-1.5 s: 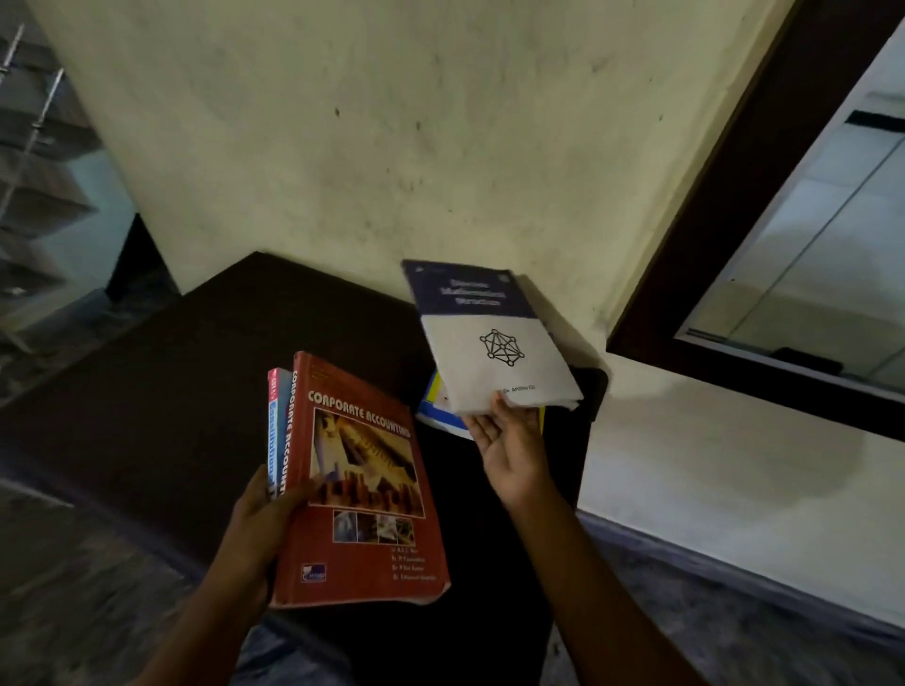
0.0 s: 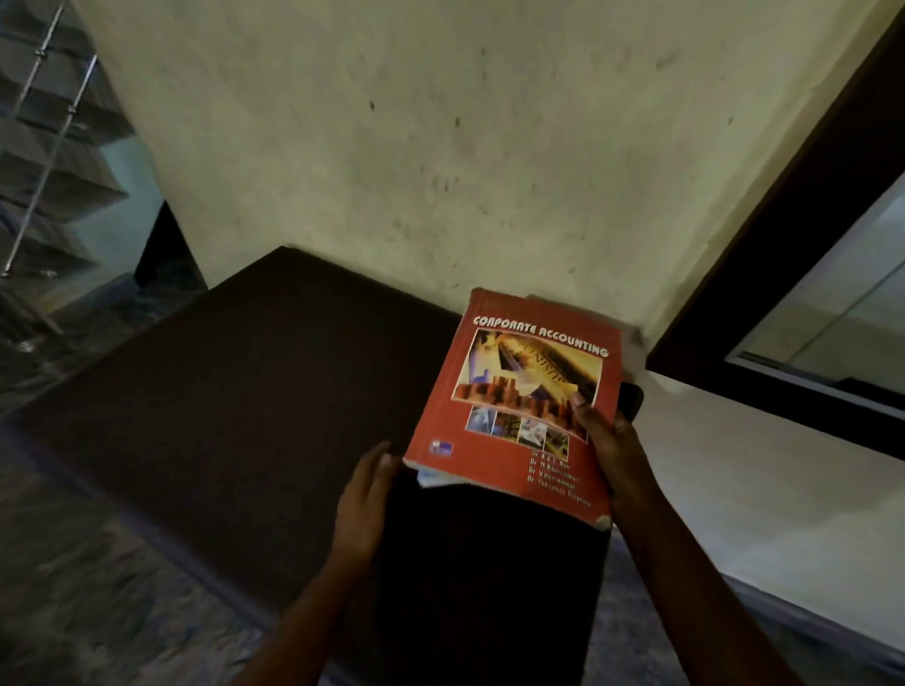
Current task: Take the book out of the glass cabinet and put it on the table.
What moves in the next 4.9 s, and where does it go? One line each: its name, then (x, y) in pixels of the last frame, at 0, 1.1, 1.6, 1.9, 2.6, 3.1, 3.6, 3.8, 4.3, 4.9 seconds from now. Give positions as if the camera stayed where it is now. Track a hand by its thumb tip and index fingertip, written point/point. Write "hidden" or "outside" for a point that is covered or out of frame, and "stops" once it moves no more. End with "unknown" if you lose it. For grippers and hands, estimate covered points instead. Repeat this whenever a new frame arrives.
red Corporate Accounting book: (520, 403) (528, 384) (557, 388) (557, 388) (557, 388) hidden hidden hidden hidden hidden
light blue Constitutional Law book: (436, 478) (393, 456) (461, 419) (533, 374) (532, 381) hidden hidden hidden hidden hidden
left hand: (394, 451)/(406, 444) (341, 437)/(355, 432) (410, 430)/(410, 422) (428, 506)/(401, 459) (469, 550)/(456, 508) outside outside outside outside outside
right hand: (564, 396)/(561, 390) (539, 450)/(558, 421) (497, 423)/(503, 413) (559, 381)/(559, 375) (589, 583)/(590, 550) outside outside outside outside outside

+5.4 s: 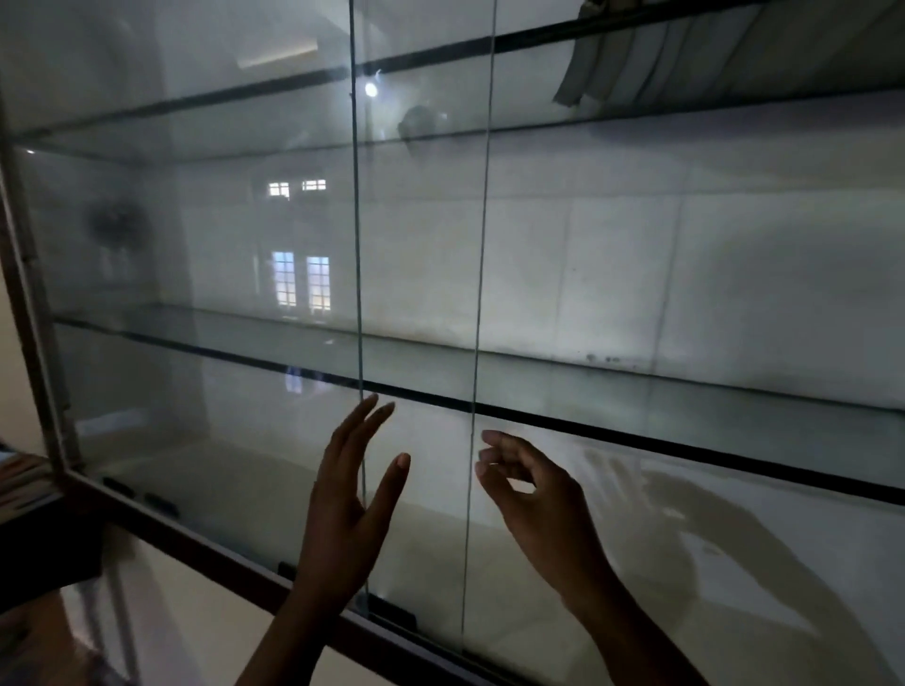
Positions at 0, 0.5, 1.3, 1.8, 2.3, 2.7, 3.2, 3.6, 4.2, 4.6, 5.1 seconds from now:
left hand: (417, 456)/(398, 388) (625, 28)/outside outside outside outside outside outside outside outside unknown
right hand: (479, 458)/(479, 426) (730, 81)/(731, 30) outside outside outside outside outside outside outside unknown

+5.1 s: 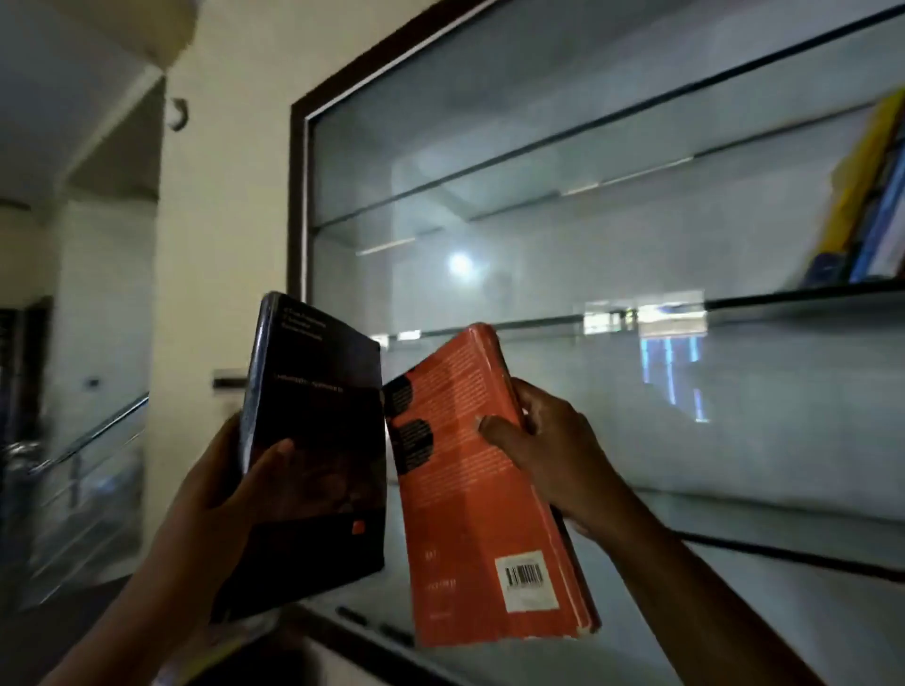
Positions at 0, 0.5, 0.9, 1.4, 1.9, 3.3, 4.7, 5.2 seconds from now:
dark navy textbook: (311, 453) outside outside (122, 601) (130, 593) (116, 642) hidden hidden
orange Concise English Grammar book: (481, 488) (237, 634) (198, 626) (212, 610) (201, 605) (195, 631) hidden hidden
left hand: (302, 451)/(297, 404) outside outside (109, 584)/(119, 582) (138, 565)/(156, 572) (121, 592)/(139, 617) (796, 557)/(805, 497) (848, 234)/(824, 198)
right hand: (477, 417)/(467, 395) (207, 586)/(215, 567) (169, 582)/(180, 570) (181, 562)/(198, 549) (168, 556)/(186, 542) (180, 614)/(201, 620) outside outside

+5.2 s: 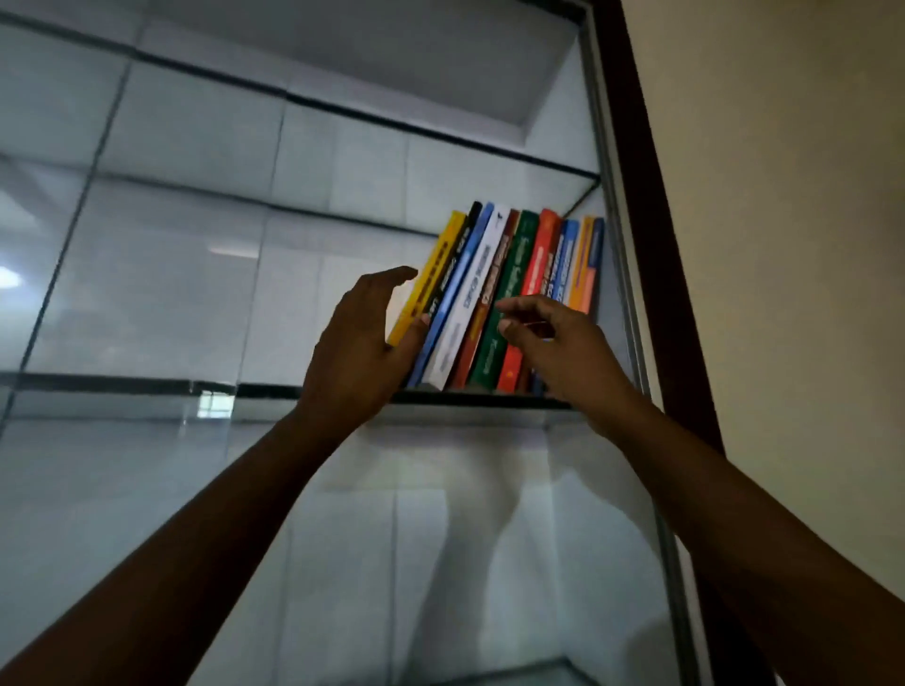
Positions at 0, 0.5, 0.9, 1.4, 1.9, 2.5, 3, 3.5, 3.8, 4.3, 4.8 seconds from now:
yellow and blue Bare Act book: (427, 283) (427, 283) (396, 295) (386, 288) (383, 290) (383, 287) (384, 286) (374, 286) (369, 284) (336, 232) hidden
black and blue chemistry books: (450, 290) (450, 290) (450, 290) (450, 290) (435, 305) (440, 303) (438, 301) (409, 296) (429, 298) (408, 258) (582, 379)
left hand: (427, 312)/(412, 266) (388, 243)/(395, 237) (424, 254)/(410, 249) (411, 268)/(401, 246) (409, 265)/(392, 241) (408, 263)/(391, 241) (408, 261)/(389, 239) (398, 252)/(387, 237) (388, 257)/(369, 240) (361, 211)/(340, 188) unknown
right hand: (503, 320)/(492, 305) (464, 188)/(460, 183) (420, 162)/(429, 181) (492, 151)/(490, 171) (442, 183)/(460, 196) (488, 169)/(484, 179) (472, 151)/(474, 173) (392, 212)/(402, 225) (395, 268)/(424, 260) (419, 227)/(441, 208) (625, 130)/(609, 147)

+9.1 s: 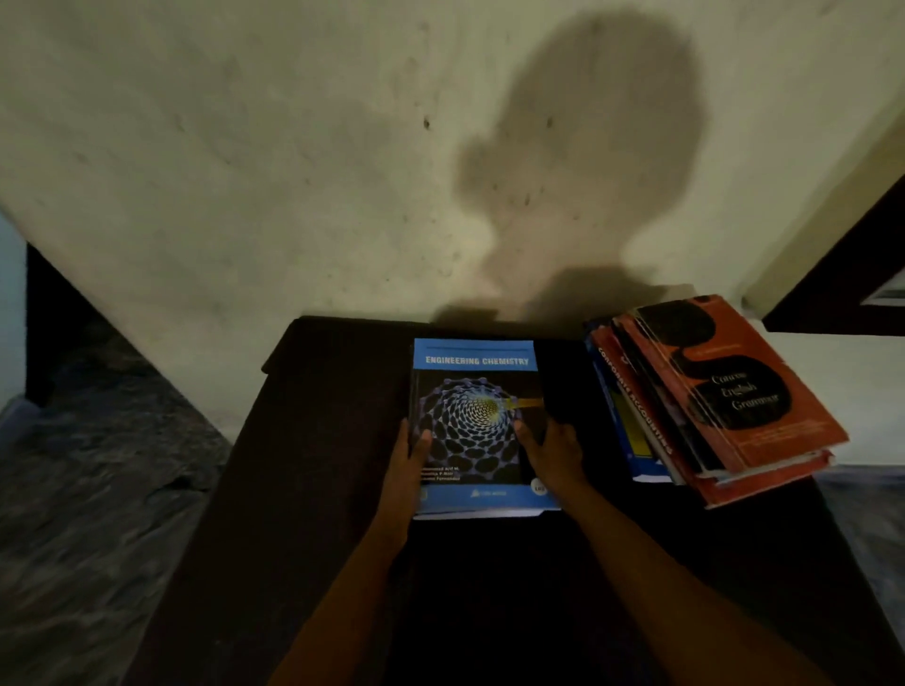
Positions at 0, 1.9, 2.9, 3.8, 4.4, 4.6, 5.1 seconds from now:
left hand: (433, 428)/(413, 418) outside outside unknown
right hand: (516, 423)/(541, 414) outside outside unknown

